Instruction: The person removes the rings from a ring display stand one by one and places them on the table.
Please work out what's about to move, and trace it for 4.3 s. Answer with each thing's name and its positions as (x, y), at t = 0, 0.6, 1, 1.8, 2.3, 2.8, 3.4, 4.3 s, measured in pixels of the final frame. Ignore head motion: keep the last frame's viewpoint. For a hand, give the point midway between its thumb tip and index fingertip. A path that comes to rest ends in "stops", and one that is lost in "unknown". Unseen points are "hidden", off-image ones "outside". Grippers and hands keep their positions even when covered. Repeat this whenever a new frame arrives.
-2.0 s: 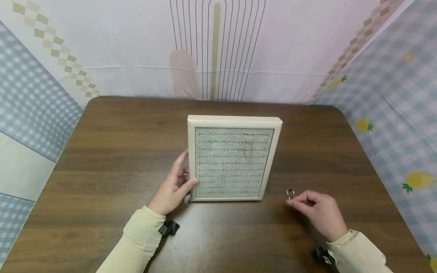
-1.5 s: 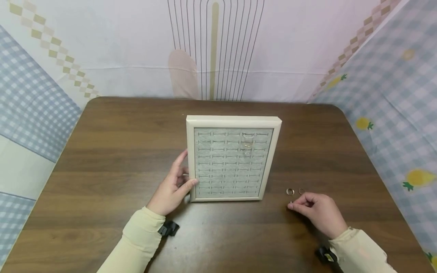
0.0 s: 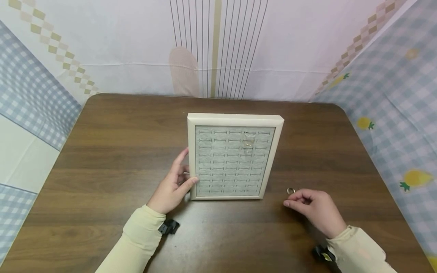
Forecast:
small silver ring: (247, 151) (247, 151) (247, 151) (247, 151) (247, 151) (249, 152) (250, 161) (267, 178)
right hand: (287, 202) (277, 181) (267, 172) (253, 157) (251, 154) (253, 155) (254, 165) (269, 184)

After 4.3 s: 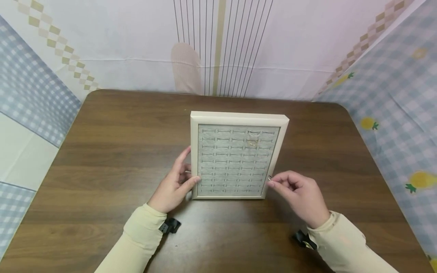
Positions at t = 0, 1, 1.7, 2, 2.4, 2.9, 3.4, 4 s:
small silver ring: (270, 178) (295, 191) (304, 198) (306, 200) stops
right hand: (272, 184) (296, 197) (305, 203) (307, 204) (306, 205) (304, 205) (299, 192) (284, 169)

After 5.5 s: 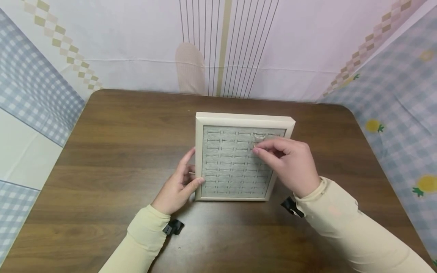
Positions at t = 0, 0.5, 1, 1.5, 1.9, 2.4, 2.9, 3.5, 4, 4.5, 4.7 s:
gold ring: (255, 147) (258, 151) (270, 162) (283, 169) (289, 174) (292, 175) (293, 179) (294, 180) stops
right hand: (256, 151) (257, 157) (269, 166) (280, 176) (287, 179) (291, 178) (291, 182) (293, 183) (293, 183) (294, 182) (293, 177)

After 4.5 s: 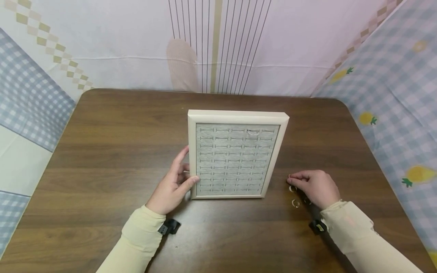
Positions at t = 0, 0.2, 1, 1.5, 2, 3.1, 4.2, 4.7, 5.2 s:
wide silver ring: (253, 133) (253, 133) (253, 133) (253, 133) (253, 133) (254, 135) (284, 159) (296, 163) (302, 165)
right hand: (289, 178) (289, 173) (277, 158) (267, 147) (256, 138) (254, 140) (284, 166) (296, 170) (302, 170)

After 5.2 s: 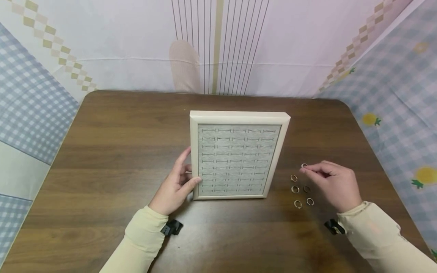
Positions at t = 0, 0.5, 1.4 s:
wide silver ring: (304, 166) (305, 172) (303, 177)
right hand: (304, 171) (304, 175) (302, 180)

